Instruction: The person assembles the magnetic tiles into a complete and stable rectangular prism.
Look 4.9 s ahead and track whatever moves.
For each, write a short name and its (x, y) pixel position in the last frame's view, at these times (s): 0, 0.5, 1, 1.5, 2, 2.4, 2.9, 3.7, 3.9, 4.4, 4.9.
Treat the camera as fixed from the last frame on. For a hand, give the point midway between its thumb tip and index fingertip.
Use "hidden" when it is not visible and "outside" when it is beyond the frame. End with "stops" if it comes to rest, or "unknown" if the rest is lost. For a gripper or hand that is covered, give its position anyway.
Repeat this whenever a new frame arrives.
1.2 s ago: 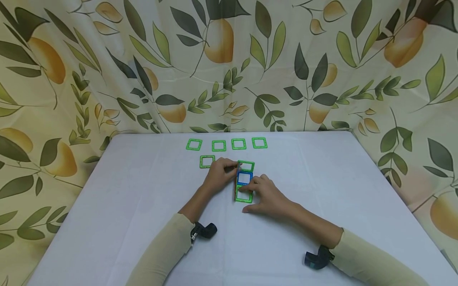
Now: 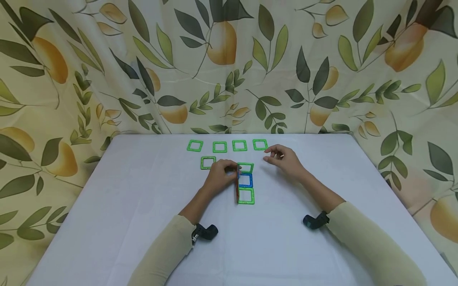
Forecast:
green square magnetic tile: (260, 145) (260, 145) (260, 144) (262, 145) (265, 145) (265, 147) (266, 151) (266, 160) (265, 164) (264, 170) (261, 175)
right hand: (273, 156) (276, 145) (273, 142) (274, 144) (277, 144) (278, 146) (279, 151) (278, 164) (277, 168) (275, 175) (270, 180)

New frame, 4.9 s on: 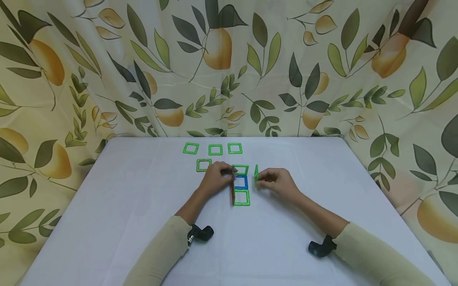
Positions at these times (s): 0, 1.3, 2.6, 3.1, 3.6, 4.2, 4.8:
right hand: (265, 181) (255, 185) (263, 171) (259, 163) (254, 154) (250, 148) (246, 145)

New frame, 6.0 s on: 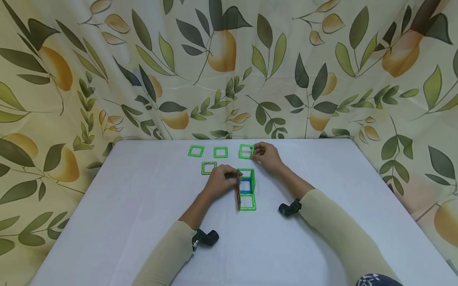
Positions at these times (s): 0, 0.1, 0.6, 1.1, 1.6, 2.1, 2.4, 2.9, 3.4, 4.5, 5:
green square magnetic tile: (246, 152) (246, 152) (248, 152) (254, 156) (259, 162) (261, 169) (262, 177) (262, 192) (258, 198) stops
right hand: (260, 152) (261, 152) (263, 153) (268, 158) (270, 166) (270, 174) (271, 183) (272, 199) (268, 206) (264, 208) (268, 205)

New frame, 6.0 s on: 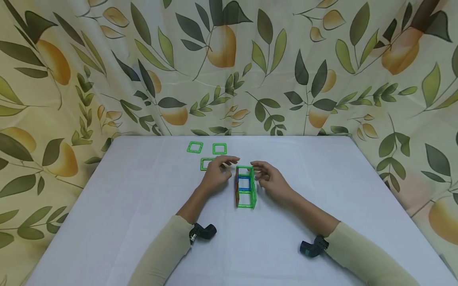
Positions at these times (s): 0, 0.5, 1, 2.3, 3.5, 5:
magnetic tile structure: (245, 187) (246, 188) (248, 187) (249, 189) (248, 187) (243, 178)
green square magnetic tile: (253, 178) (255, 181) (258, 189) (257, 195) (256, 194) (250, 184)
green square magnetic tile: (254, 196) (252, 199) (243, 198) (240, 198) (238, 195) (233, 183)
green square magnetic tile: (207, 164) (207, 164) (208, 164) (209, 167) (213, 165) (225, 177)
left hand: (242, 166) (224, 162) (216, 165) (218, 166) (223, 165) (233, 176)
right hand: (263, 172) (264, 177) (273, 188) (270, 188) (270, 188) (266, 179)

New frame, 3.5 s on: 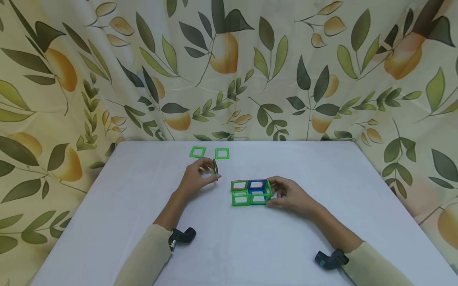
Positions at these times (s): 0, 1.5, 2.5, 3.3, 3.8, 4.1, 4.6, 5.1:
magnetic tile structure: (250, 192) (246, 182) stops
green square magnetic tile: (258, 199) (253, 189) stops
green square magnetic tile: (240, 200) (236, 188) stops
green square magnetic tile: (215, 170) (227, 182) stops
left hand: (225, 169) (236, 181) (235, 182) (227, 167) (226, 156) (227, 153) stops
right hand: (273, 193) (268, 184) stops

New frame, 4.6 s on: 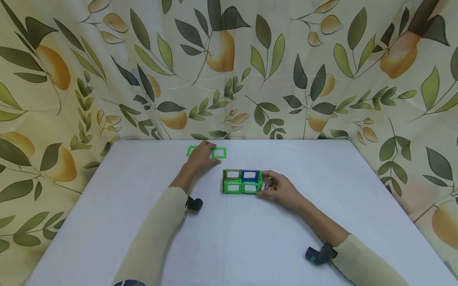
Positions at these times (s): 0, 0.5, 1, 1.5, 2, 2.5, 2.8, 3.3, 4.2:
green square magnetic tile: (219, 153) (218, 153) (221, 151) (225, 152) (226, 158) (230, 167) (230, 169) (233, 173) (233, 175)
left hand: (226, 153) (226, 152) (228, 152) (232, 154) (233, 160) (237, 168) (238, 170) (241, 174) (238, 165)

